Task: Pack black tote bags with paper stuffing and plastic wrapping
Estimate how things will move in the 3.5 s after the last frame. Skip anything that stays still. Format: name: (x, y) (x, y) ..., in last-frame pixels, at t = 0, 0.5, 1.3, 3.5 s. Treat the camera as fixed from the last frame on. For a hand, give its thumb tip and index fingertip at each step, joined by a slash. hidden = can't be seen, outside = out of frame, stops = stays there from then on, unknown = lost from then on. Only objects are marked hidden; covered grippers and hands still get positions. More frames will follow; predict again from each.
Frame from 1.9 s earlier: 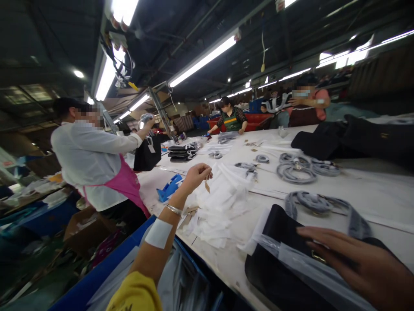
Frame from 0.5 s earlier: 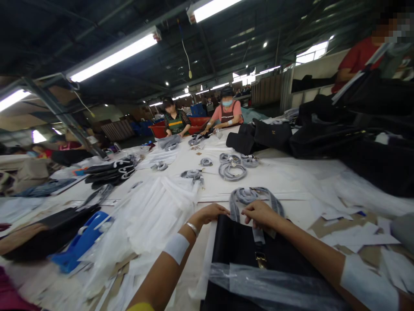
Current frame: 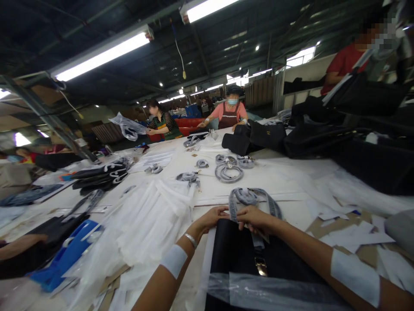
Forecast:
black tote bag: (259, 268) (260, 268) (190, 149) (190, 149)
small brown paper piece: hidden (219, 213) (230, 211) hidden
left hand: (234, 220)/(235, 213) (219, 209)/(221, 206) (225, 205)/(225, 198) (157, 144)/(155, 143)
right hand: (233, 219)/(232, 223) (244, 224)/(237, 216) (233, 209)/(231, 212) (198, 125)/(198, 121)

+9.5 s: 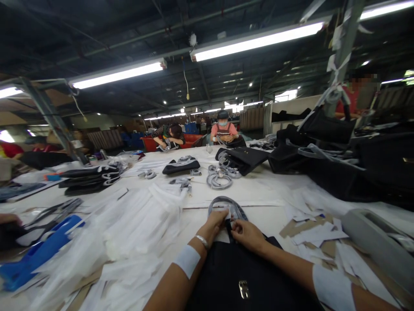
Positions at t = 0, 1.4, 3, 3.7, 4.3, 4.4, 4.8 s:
black tote bag: (243, 276) (239, 285) (247, 277) (250, 300) outside outside outside
white paper strap wrap: (224, 233) (227, 232) (237, 229) stops
left hand: (230, 207)/(231, 209) (231, 207)/(228, 216) (240, 214)/(242, 212) (244, 242)/(240, 246) (243, 231)/(245, 237) (244, 243)/(243, 248) (244, 227)/(246, 226)
right hand: (233, 233)/(233, 232) (231, 231)/(232, 236) (246, 210)/(244, 208) (241, 190)/(240, 190) (239, 191)/(238, 192) (241, 191)/(240, 192) (239, 204)/(237, 204)

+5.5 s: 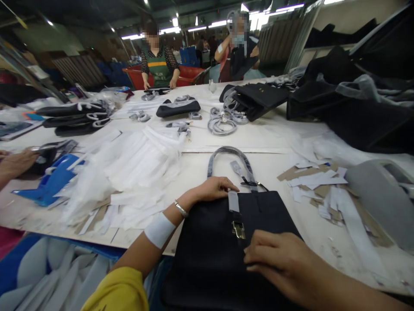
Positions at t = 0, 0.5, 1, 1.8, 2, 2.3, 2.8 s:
left hand: (230, 195)/(240, 193) (227, 192)/(236, 190) (227, 192)/(235, 190) (226, 194)/(236, 193) (226, 194)/(235, 192) (226, 193)/(235, 191) (230, 223)/(237, 219)
right hand: (255, 261)/(246, 270) (241, 255)/(239, 258) (247, 248)/(228, 238) (256, 260)/(231, 255) (259, 259)/(233, 254) (264, 268)/(235, 259) (268, 262)/(234, 248)

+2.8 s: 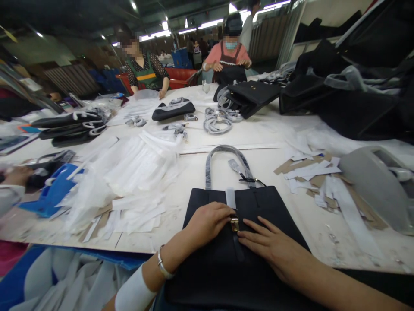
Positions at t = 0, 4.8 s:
black tote bag: (236, 249) (234, 195)
left hand: (230, 218)/(237, 214) (227, 199)/(226, 189)

